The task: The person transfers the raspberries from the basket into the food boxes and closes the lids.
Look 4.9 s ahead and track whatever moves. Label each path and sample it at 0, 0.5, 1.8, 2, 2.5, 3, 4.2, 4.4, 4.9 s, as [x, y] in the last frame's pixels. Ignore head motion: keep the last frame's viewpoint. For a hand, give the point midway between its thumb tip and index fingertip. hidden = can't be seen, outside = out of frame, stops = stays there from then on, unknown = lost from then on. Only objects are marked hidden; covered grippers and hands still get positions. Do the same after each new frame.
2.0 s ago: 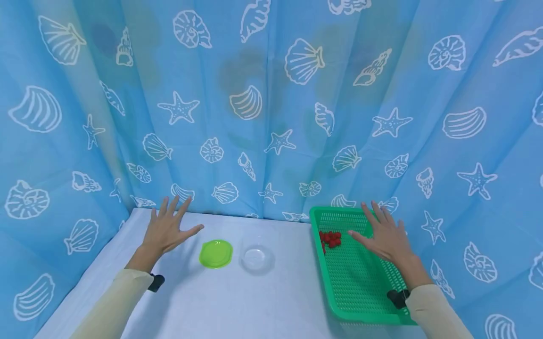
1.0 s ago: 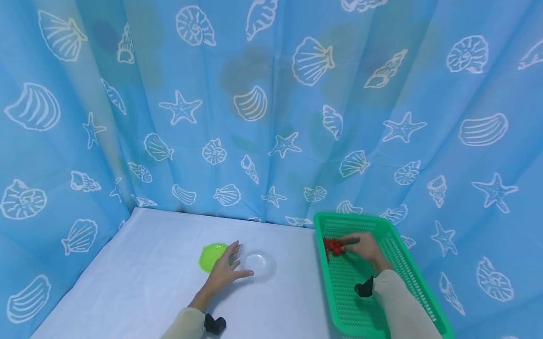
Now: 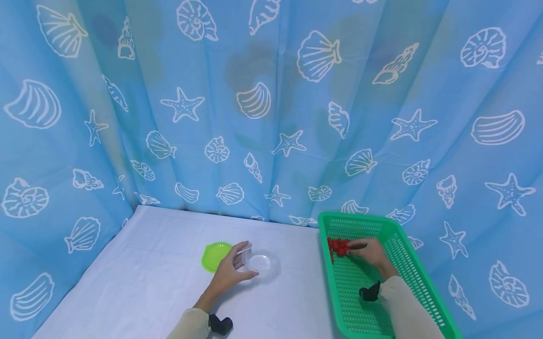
red raspberry: [346, 246] [348, 241] [264, 228] [256, 242] [252, 253] [252, 258] stops
right hand: [347, 245] [347, 236] [269, 226] [262, 237] [257, 250] [255, 255] [341, 219] [347, 228] [349, 239]

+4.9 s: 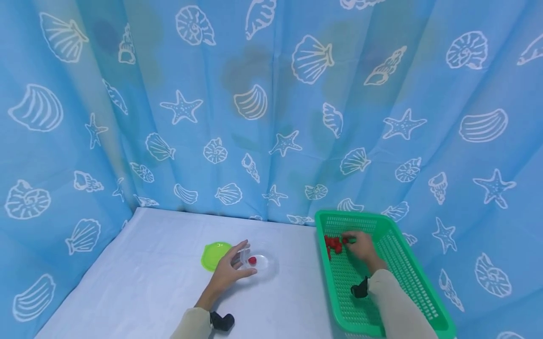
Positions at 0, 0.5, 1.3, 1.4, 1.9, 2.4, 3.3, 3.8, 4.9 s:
red raspberry: hidden [344, 242] [342, 229] [341, 224] [319, 202] [278, 199] [254, 240] [251, 250] [250, 254]
right hand: [345, 237] [344, 239] [343, 227] [342, 222] [321, 201] [282, 199] [258, 236] [254, 248] [256, 245]

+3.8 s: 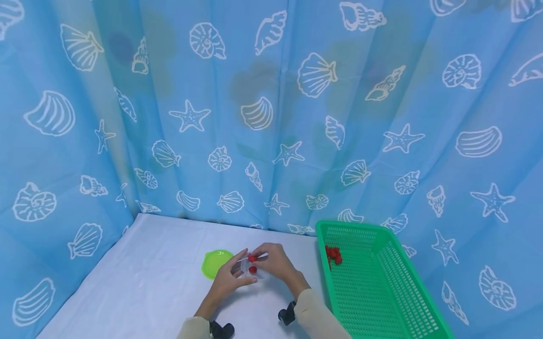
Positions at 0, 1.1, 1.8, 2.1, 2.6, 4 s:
right hand: [255, 256] [257, 253] [315, 212] [333, 225] [342, 242] [341, 257]

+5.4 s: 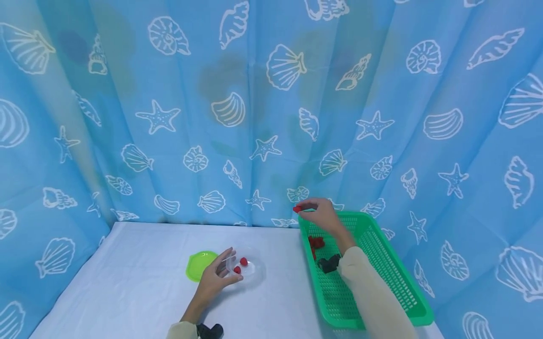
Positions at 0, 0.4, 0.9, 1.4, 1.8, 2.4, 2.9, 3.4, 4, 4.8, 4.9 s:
red raspberry: [297, 209] [264, 217] [242, 247] [239, 260] stops
red raspberry: hidden hidden hidden hidden hidden hidden hidden hidden [322, 242] [312, 217] [306, 212]
right hand: [300, 208] [269, 215] [248, 244] [243, 257] [242, 260] [245, 250] [295, 208] [323, 232] [325, 241] [315, 216] [309, 210]

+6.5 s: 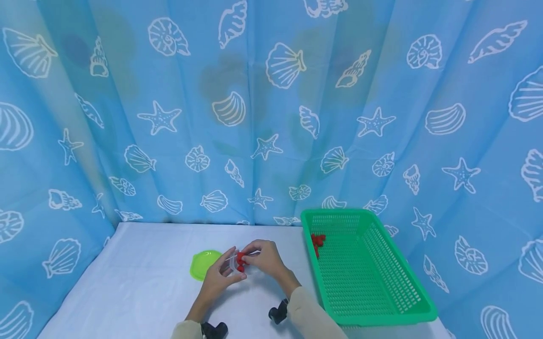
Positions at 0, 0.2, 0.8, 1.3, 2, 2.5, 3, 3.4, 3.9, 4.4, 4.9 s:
red raspberry: hidden hidden hidden hidden hidden [320, 240] [321, 238] [318, 216] [292, 201] [257, 216] [242, 243]
right hand: [247, 252] [246, 257] [246, 256] [280, 211] [322, 232] [322, 238] [322, 236] [318, 215] [294, 201] [260, 216] [245, 241]

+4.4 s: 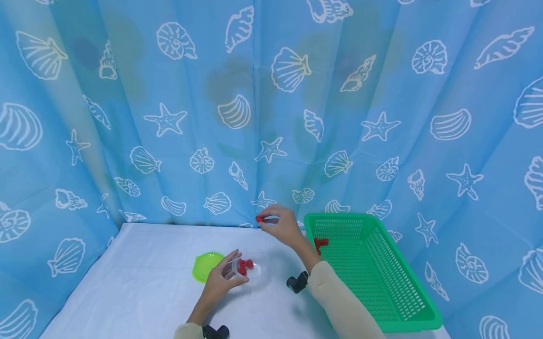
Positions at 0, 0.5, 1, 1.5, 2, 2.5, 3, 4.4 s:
red raspberry: [260, 218] [244, 245] [243, 259] [243, 264] [244, 263] hidden hidden hidden
right hand: [263, 218] [247, 243] [247, 256] [248, 261] [247, 260] [268, 215] [316, 213] [328, 238]

